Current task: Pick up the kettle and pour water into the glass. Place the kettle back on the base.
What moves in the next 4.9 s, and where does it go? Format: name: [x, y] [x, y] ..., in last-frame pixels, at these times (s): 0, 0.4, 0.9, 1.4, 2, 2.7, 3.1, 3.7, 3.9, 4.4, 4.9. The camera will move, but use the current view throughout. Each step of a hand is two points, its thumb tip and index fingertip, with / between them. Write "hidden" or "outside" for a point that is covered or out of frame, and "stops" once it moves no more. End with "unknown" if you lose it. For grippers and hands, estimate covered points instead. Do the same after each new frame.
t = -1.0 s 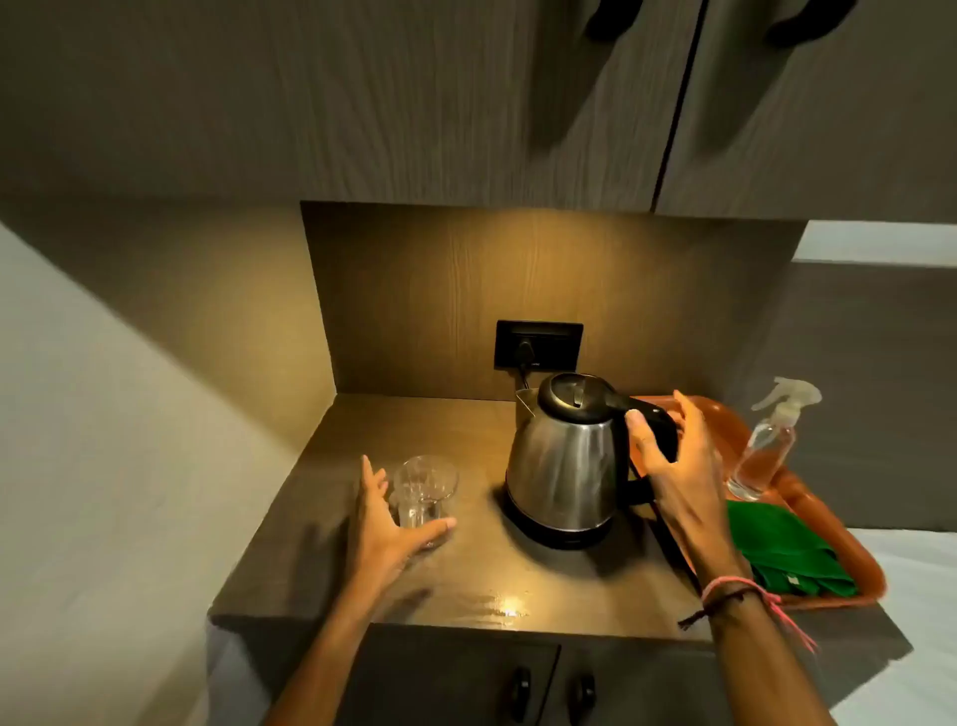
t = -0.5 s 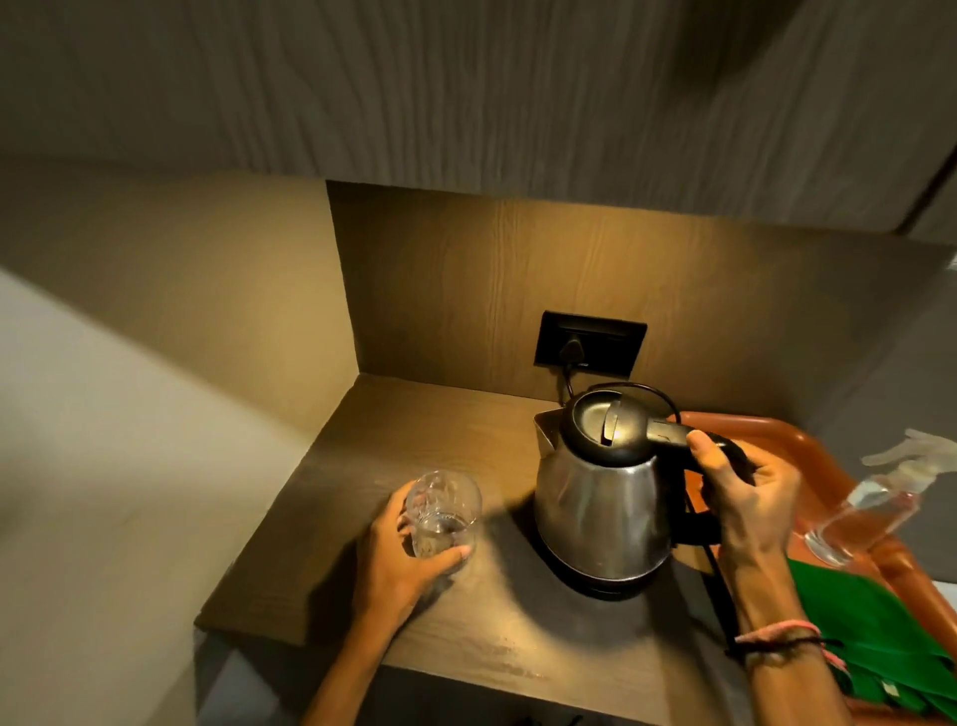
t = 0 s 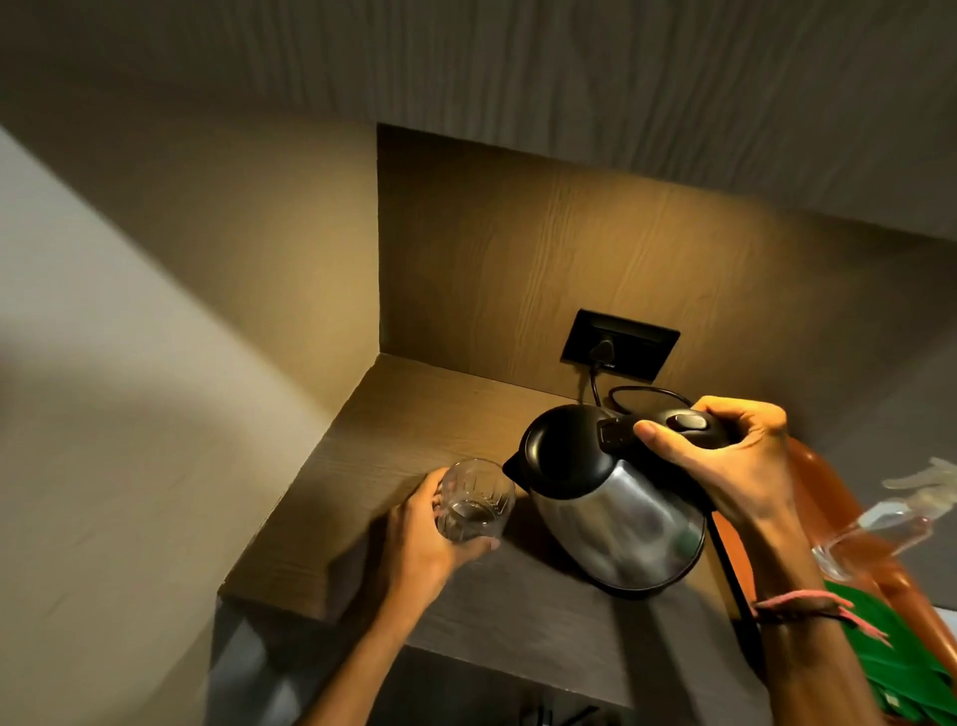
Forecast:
steel electric kettle: [613, 506] [605, 499] [617, 491] [630, 480] [634, 484] [628, 496] [639, 502] [660, 497] [663, 503] [658, 508] [651, 490]
left hand: [503, 547]/[455, 470] [503, 540]/[453, 462] [502, 542]/[454, 465] [500, 545]/[453, 466] [498, 545]/[454, 468] [517, 535]/[450, 451] [619, 510]/[564, 399] [655, 520]/[626, 426] [652, 527]/[632, 439] [654, 527]/[634, 441] [824, 674]/[795, 550]
right hand: [635, 434]/[673, 443] [602, 424]/[642, 425] [605, 416]/[652, 415] [604, 401]/[662, 405] [602, 403]/[664, 402] [674, 402]/[700, 430] [755, 446]/[757, 500] [772, 448]/[770, 501] [769, 461]/[772, 505] [779, 454]/[747, 490] [870, 625]/[919, 574]

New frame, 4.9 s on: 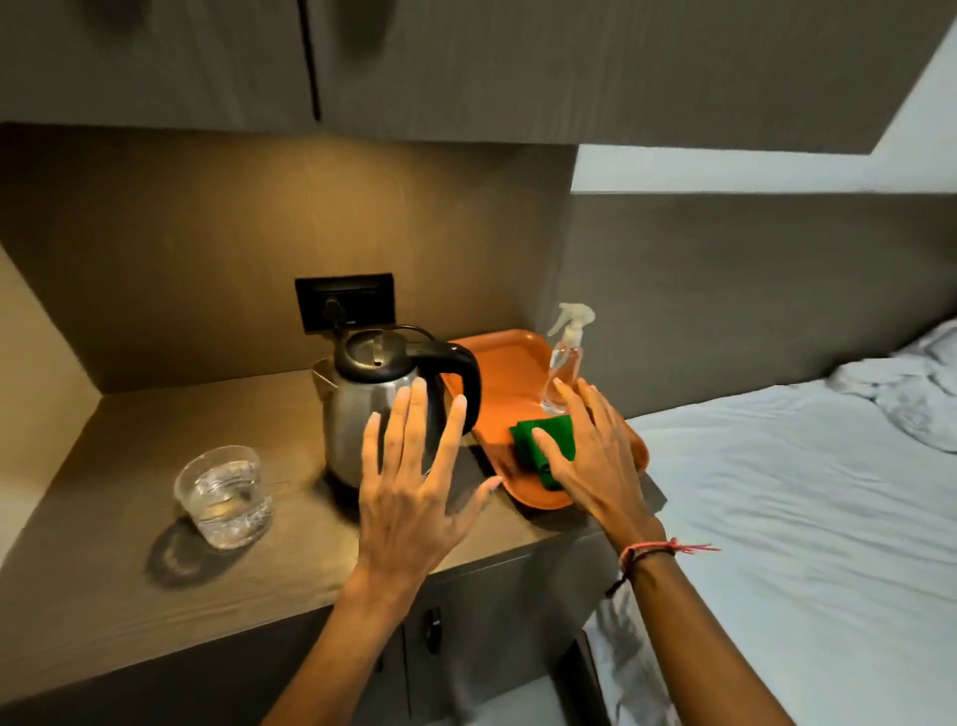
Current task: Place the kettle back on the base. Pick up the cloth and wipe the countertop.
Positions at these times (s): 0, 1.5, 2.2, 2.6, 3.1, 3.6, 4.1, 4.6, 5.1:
clear drinking glass: [226, 498] [226, 498] [194, 503] [88, 482] [51, 479] [57, 477] [155, 467] [223, 486] [231, 488]
green cloth: [541, 446] [427, 474] [356, 540] [218, 493] [275, 522] [267, 543] [201, 658] [311, 599] [304, 587]
left hand: [492, 472]/[450, 399] [253, 506]/[122, 466] [217, 513]/[166, 468] [113, 482]/[53, 435] [78, 482]/[27, 431] [90, 481]/[36, 428] [178, 481]/[143, 426] [255, 504]/[210, 451] [262, 509]/[210, 458]
right hand: [536, 429]/[559, 383] [440, 462]/[434, 445] [294, 573]/[343, 515] [143, 553]/[179, 478] [230, 563]/[261, 497] [247, 587]/[255, 536] [225, 606]/[222, 611] [341, 551]/[304, 562] [328, 549]/[296, 553]

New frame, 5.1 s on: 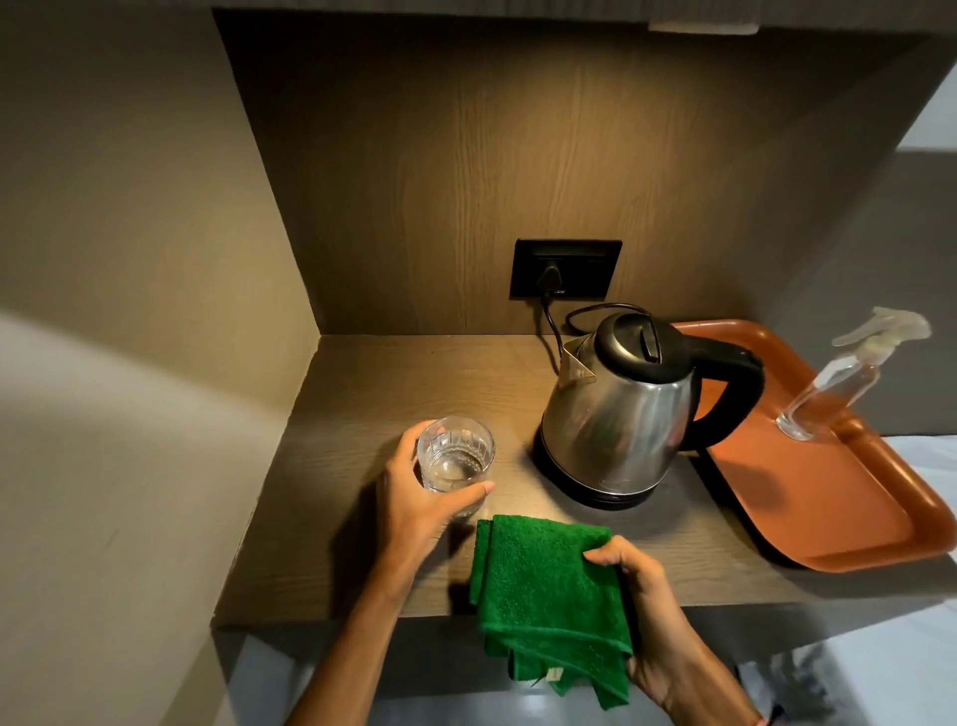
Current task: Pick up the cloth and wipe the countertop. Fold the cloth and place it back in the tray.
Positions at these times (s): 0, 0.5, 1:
green cloth: [552, 602] [626, 569] [829, 506]
left hand: [490, 494]/[436, 426] [610, 561]/[588, 517] [809, 512]/[763, 461]
right hand: [578, 566]/[535, 557] [663, 577]/[625, 525] [849, 505]/[852, 463]

